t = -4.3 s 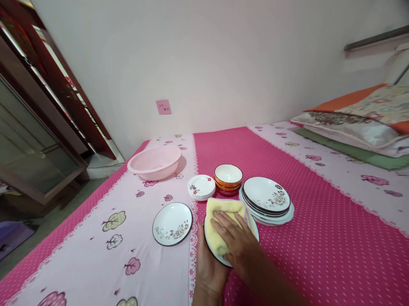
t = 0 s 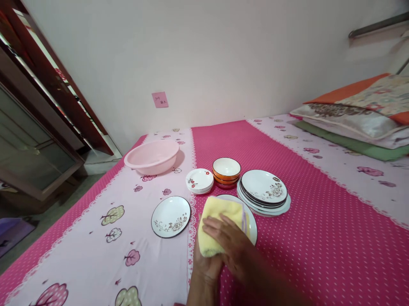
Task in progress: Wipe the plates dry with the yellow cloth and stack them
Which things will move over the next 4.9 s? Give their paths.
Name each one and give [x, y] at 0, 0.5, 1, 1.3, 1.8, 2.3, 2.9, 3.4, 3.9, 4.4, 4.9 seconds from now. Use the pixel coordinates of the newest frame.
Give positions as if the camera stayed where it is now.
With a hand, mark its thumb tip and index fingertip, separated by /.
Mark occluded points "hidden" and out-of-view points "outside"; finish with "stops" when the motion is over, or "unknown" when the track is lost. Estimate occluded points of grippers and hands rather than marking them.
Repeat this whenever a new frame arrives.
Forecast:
yellow cloth: [221, 224] [232, 221] [223, 230] [227, 223] [250, 239] [245, 213] [239, 209] [225, 222] [214, 242] [238, 209] [220, 233]
white floral plate with dark rim: [231, 224] [210, 219] [210, 220] [213, 217] [219, 220] [215, 222] [229, 232] [206, 220] [212, 222] [234, 230] [215, 223]
left hand: [202, 218]/[230, 222] [185, 214]/[201, 204] [188, 214]/[208, 203] [192, 210]/[207, 204] [208, 221]/[201, 203] [213, 226]/[205, 207] [229, 236]/[228, 219] [178, 215]/[195, 204] [194, 229]/[204, 217] [202, 215]/[227, 208] [189, 217]/[208, 208]
right hand: [220, 248]/[201, 229] [233, 242]/[210, 227] [224, 248]/[203, 230] [225, 241]/[212, 224] [240, 212]/[230, 201] [246, 231]/[239, 207] [231, 224]/[225, 201] [218, 245]/[211, 221] [203, 279]/[192, 248] [226, 229]/[219, 208] [214, 262]/[201, 234]

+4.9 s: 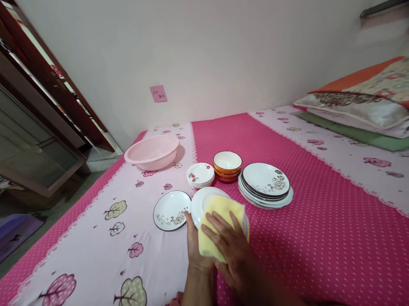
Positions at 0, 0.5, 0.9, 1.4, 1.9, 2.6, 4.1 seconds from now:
yellow cloth: [221, 226] [226, 214] [240, 211] [221, 226] [234, 206] [244, 223] [242, 222]
white floral plate with dark rim: [216, 216] [231, 219] [226, 218] [215, 217] [215, 215] [214, 213] [207, 211]
left hand: [190, 211]/[209, 201] [215, 213]/[224, 201] [202, 209]/[223, 201] [193, 214]/[208, 211] unknown
right hand: [215, 253]/[202, 227] [215, 239]/[215, 207] [237, 213]/[235, 199] [216, 250]/[203, 229] [221, 223]/[214, 203] [236, 207]/[232, 200] [245, 201]/[236, 200]

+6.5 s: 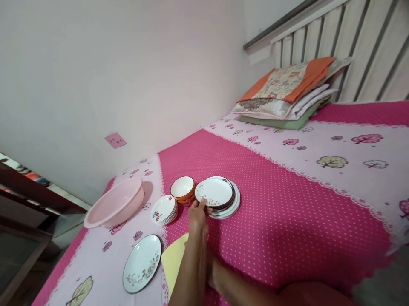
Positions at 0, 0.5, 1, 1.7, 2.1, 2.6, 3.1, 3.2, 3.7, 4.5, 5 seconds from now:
yellow cloth: hidden hidden hidden [189, 263] [185, 261] [190, 253] [193, 252] [193, 251] [191, 252] [198, 220] [187, 265]
white floral plate with dark rim: [142, 263] [142, 263] [142, 263] [142, 263] [142, 263] [142, 263] [142, 266] [142, 263] [146, 264] [182, 258] [189, 260]
left hand: [207, 195]/[205, 197] [206, 198]/[205, 203] [181, 229]/[182, 231] [167, 257]/[171, 246] [164, 255]/[170, 251] [171, 261]/[176, 263] [141, 283]/[144, 277] [145, 274]/[144, 274] [133, 278]/[135, 267] [150, 260]/[170, 242] [168, 254]/[182, 242]

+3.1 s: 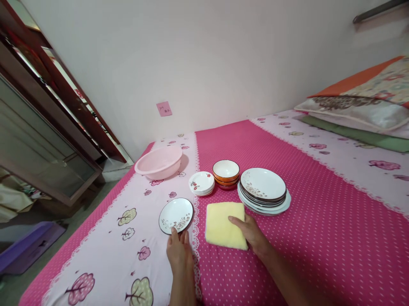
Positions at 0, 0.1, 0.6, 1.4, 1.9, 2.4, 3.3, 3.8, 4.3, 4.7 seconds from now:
yellow cloth: [226, 225] [225, 224] [224, 225] [248, 201] [218, 233] [217, 216] [208, 225] [233, 221] [211, 237] [223, 212]
white floral plate with dark rim: [176, 216] [176, 214] [180, 216] [214, 225] [218, 230] stops
left hand: [173, 228]/[176, 225] [176, 223]/[176, 223] [170, 221]/[171, 214] [187, 214]/[203, 209] [200, 217]/[213, 213] [202, 218]/[211, 213] [203, 215]/[206, 214] [206, 217]/[213, 210] [204, 216]/[206, 212] [206, 217]/[211, 211]
right hand: [228, 216]/[227, 213] [228, 217]/[227, 212] [227, 216]/[225, 213] [247, 209]/[250, 196] [233, 255]/[214, 241] [221, 239]/[206, 220] [211, 244]/[200, 230] [236, 241]/[224, 225] [216, 255]/[204, 239] [223, 231]/[212, 215]

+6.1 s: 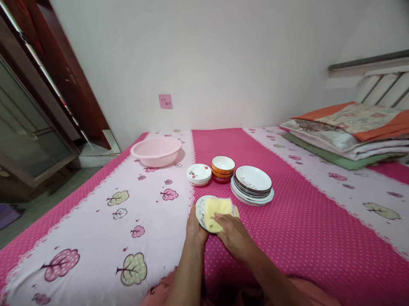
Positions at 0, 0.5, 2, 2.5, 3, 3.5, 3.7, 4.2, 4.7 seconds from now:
yellow cloth: [219, 213] [213, 202] [211, 216] [226, 204] [217, 213] [239, 204] [237, 204] [231, 193] [209, 208]
white floral plate with dark rim: [213, 213] [216, 215] [215, 214] [214, 214] [214, 214] [216, 204] [215, 205] [216, 214] [215, 212]
left hand: [197, 203]/[208, 199] [200, 204]/[206, 199] [197, 205]/[208, 203] [193, 202]/[207, 199] [196, 202]/[208, 200] [204, 199]/[202, 193] [205, 200]/[203, 194] [204, 202]/[203, 198] [191, 204]/[204, 199]
right hand: [221, 232]/[209, 218] [210, 219]/[203, 204] [211, 230]/[200, 223] [228, 218]/[217, 210] [222, 235]/[206, 215] [231, 197]/[227, 192] [232, 195]/[228, 192] [231, 198]/[230, 189] [206, 226]/[196, 209]

